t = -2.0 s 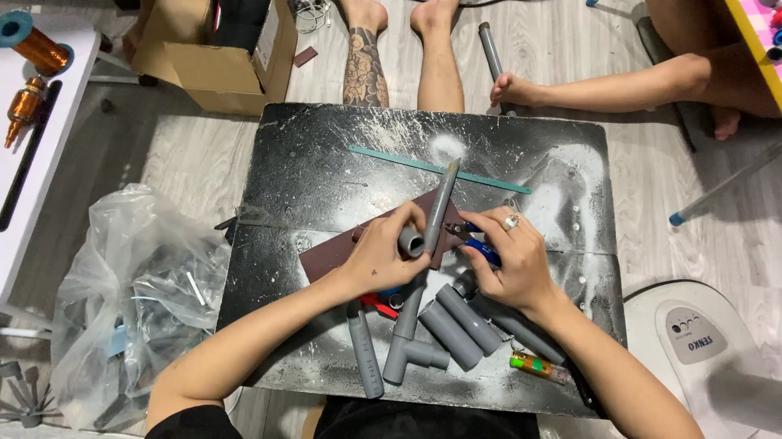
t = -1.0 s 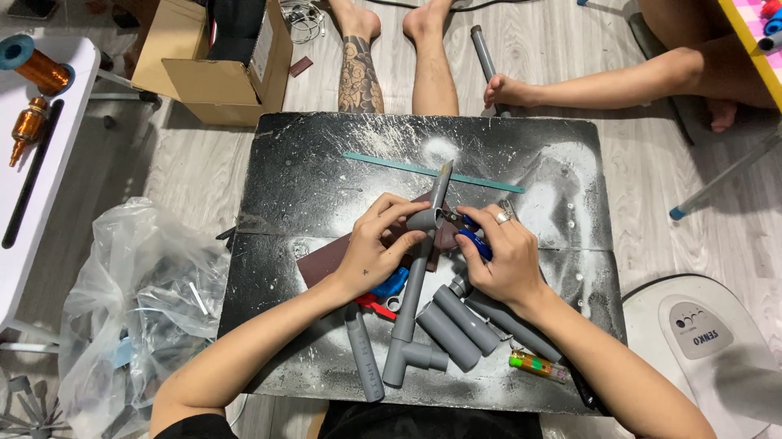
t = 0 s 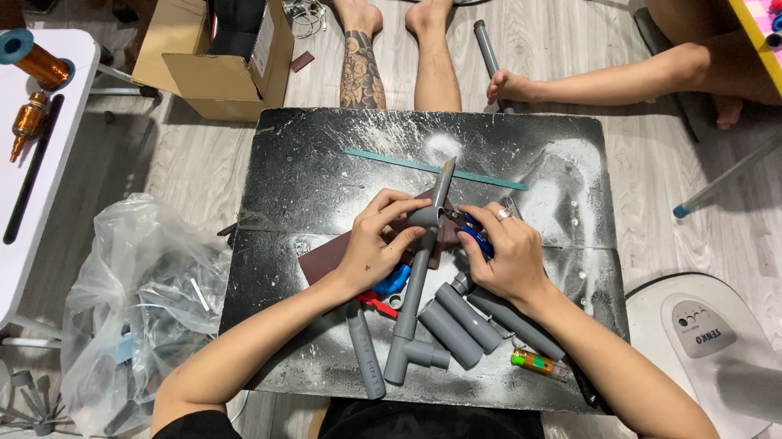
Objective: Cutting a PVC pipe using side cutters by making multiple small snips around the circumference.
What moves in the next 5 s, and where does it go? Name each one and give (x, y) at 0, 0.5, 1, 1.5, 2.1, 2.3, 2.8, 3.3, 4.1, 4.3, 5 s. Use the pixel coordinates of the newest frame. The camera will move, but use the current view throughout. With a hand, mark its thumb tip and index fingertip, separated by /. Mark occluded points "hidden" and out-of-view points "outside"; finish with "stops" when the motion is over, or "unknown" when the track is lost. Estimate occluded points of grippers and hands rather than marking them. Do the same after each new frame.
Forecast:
short gray PVC pipe: (423, 217) (423, 217) (422, 216) (425, 223) (423, 235) (425, 233) (428, 241) (426, 247) (425, 236) stops
blue-handled side cutters: (472, 228) (469, 231) (469, 230) (471, 230) (467, 238) (468, 238) (474, 246) (481, 251) (467, 241) stops
left hand: (421, 224)/(429, 198) (424, 227)/(427, 199) (423, 226)/(427, 203) (426, 233)/(430, 209) (435, 245)/(428, 219) (432, 242)/(428, 219) (429, 246)/(434, 225) (425, 259)/(434, 237) (423, 241)/(432, 219) (425, 242)/(432, 218) (422, 240)/(424, 220)
right hand: (459, 228)/(461, 209) (459, 230)/(464, 217) (460, 229)/(466, 220) (463, 233)/(467, 216) (457, 240)/(467, 225) (458, 241)/(469, 227) (464, 248)/(472, 235) (467, 256)/(476, 239) (453, 243)/(460, 221) (454, 243)/(460, 224) (451, 246)/(456, 227)

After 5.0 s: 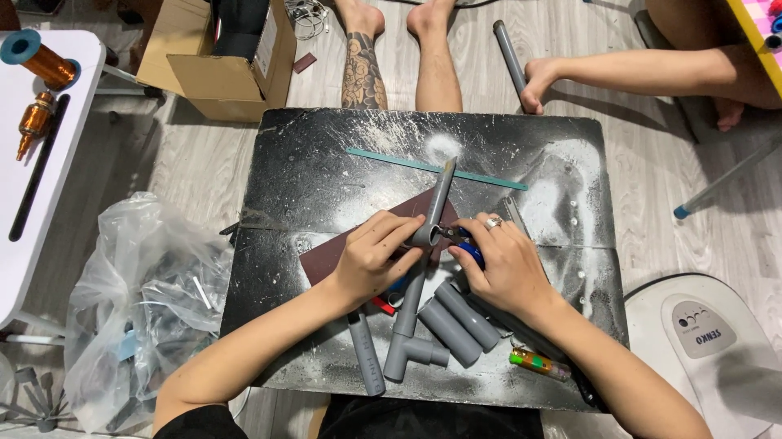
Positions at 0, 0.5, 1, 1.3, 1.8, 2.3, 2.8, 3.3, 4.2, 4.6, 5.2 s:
short gray PVC pipe: (423, 238) (424, 245) (421, 259) (420, 263) (419, 258) (423, 256) (421, 242) (423, 247) (424, 249) (422, 257) (421, 255)
blue-handled side cutters: (466, 243) (463, 248) (464, 258) (465, 259) (470, 257) (469, 255) (464, 248) (464, 251) (463, 251) (466, 257) (469, 260)
left hand: (423, 239)/(425, 219) (430, 253)/(421, 230) (430, 272)/(418, 255) (432, 275)/(418, 262) (430, 266)/(414, 272) (433, 268)/(420, 249) (433, 254)/(422, 229) (432, 258)/(419, 238) (433, 261)/(420, 241) (431, 267)/(417, 258) (425, 261)/(407, 279)
right hand: (452, 245)/(457, 226) (453, 256)/(460, 236) (455, 265)/(459, 244) (453, 268)/(455, 245) (459, 267)/(462, 241) (452, 261)/(456, 239) (452, 253)/(460, 236) (450, 254)/(458, 239) (452, 256)/(454, 237) (454, 262)/(460, 244) (455, 268)/(461, 247)

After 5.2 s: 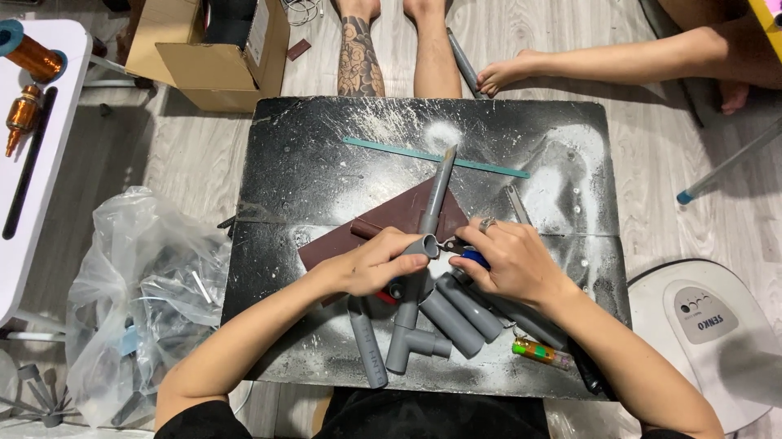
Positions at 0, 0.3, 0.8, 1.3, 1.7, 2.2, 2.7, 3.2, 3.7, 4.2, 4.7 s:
left hand: (425, 253)/(406, 272) (426, 246)/(407, 270) (434, 243)/(425, 223) (436, 257)/(420, 240) (433, 255)/(414, 255) (434, 263)/(421, 246) (429, 266)/(414, 273) (434, 258)/(419, 249) (439, 250)/(424, 241) (438, 249)/(431, 230) (441, 249)/(430, 232)
right hand: (455, 260)/(461, 239) (455, 257)/(462, 237) (451, 243)/(458, 224) (452, 253)/(458, 236) (455, 254)/(459, 233) (456, 255)/(458, 231) (456, 261)/(459, 238) (456, 252)/(461, 230) (454, 242)/(453, 222) (455, 243)/(460, 227) (453, 247)/(460, 227)

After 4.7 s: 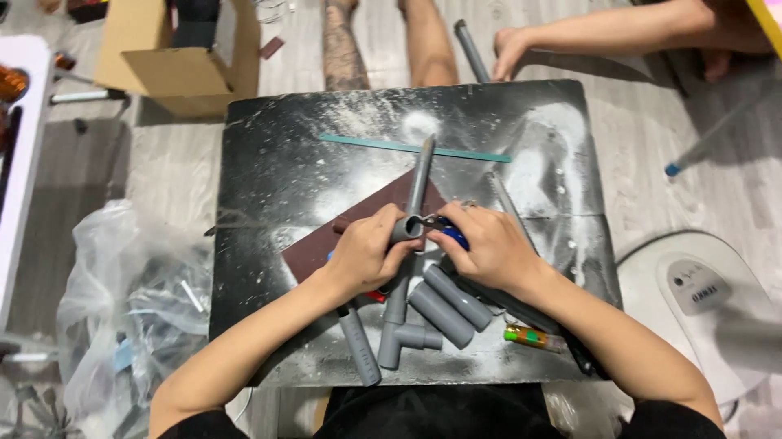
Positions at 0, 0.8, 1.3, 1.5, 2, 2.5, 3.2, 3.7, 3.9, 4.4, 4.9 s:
short gray PVC pipe: (406, 229) (403, 241) (409, 231) (411, 231) (403, 244) (410, 238) (391, 232) (362, 214) (381, 211) (444, 224) (441, 219)
blue-handled side cutters: (450, 230) (457, 237) (450, 230) (454, 228) (458, 235) (453, 233) (435, 212) (469, 183) (520, 223) stops
left hand: (421, 240)/(410, 223) (421, 251)/(402, 257) (418, 241)/(402, 223) (418, 241)/(401, 225) (418, 253)/(400, 264) (417, 249)/(404, 238) (410, 249)/(395, 253) (380, 215)/(373, 222) (396, 219)/(392, 223) (463, 231)/(450, 226) (461, 227)/(442, 231)
right hand: (434, 237)/(440, 216) (445, 246)/(449, 223) (437, 237)/(438, 213) (442, 235)/(447, 214) (443, 245)/(448, 220) (439, 240)/(442, 216) (419, 224)/(427, 191) (444, 191)/(453, 155) (590, 153)/(586, 132) (601, 257)/(604, 257) (610, 278)/(615, 269)

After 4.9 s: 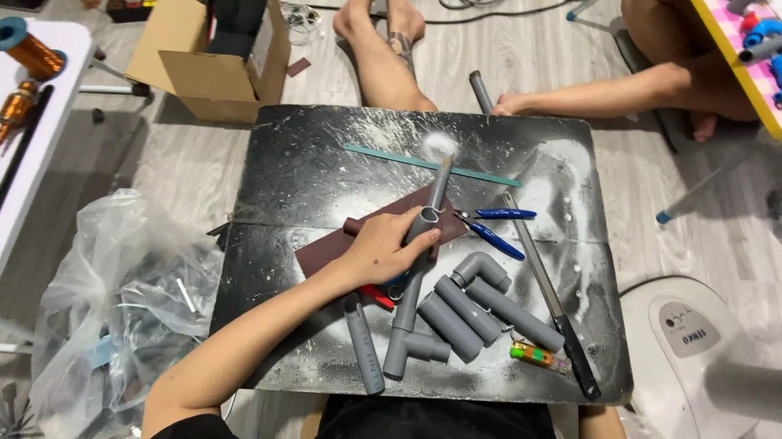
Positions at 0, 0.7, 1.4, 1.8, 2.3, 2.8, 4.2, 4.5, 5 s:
short gray PVC pipe: (422, 226) (381, 223) (389, 226) (391, 228) (392, 227) (395, 233) (396, 247) (391, 256) (392, 256)
blue-handled side cutters: (491, 224) (448, 211) (441, 229) (440, 231) (440, 230) (438, 233) (435, 246) stops
left hand: (440, 233)/(423, 238) (406, 239)/(384, 218) (403, 237)/(399, 218) (404, 237)/(400, 220) (405, 238)/(401, 219) (404, 243)/(403, 223) (406, 260)/(398, 240) (401, 263)/(382, 269) (401, 263)/(389, 263)
right hand: (581, 287)/(585, 279) (472, 227)/(475, 197) (442, 241)/(435, 212) (436, 238)/(435, 216) (435, 237)/(435, 216) (435, 239)/(435, 219) (430, 253)/(428, 228) (431, 261)/(424, 238) (430, 260)/(425, 236)

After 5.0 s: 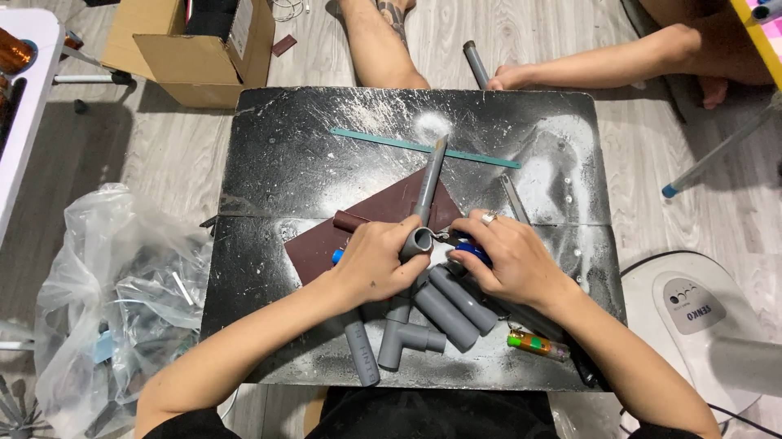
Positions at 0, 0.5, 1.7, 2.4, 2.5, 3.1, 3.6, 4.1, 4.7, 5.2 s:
left hand: (425, 254)/(414, 252) (432, 246)/(415, 229) (422, 258)/(415, 257) (428, 247)/(418, 230) (428, 247)/(416, 230) (432, 258)/(414, 240) (433, 274)/(423, 277) (433, 238)/(419, 223) (425, 236)/(418, 220) (422, 236)/(418, 220)

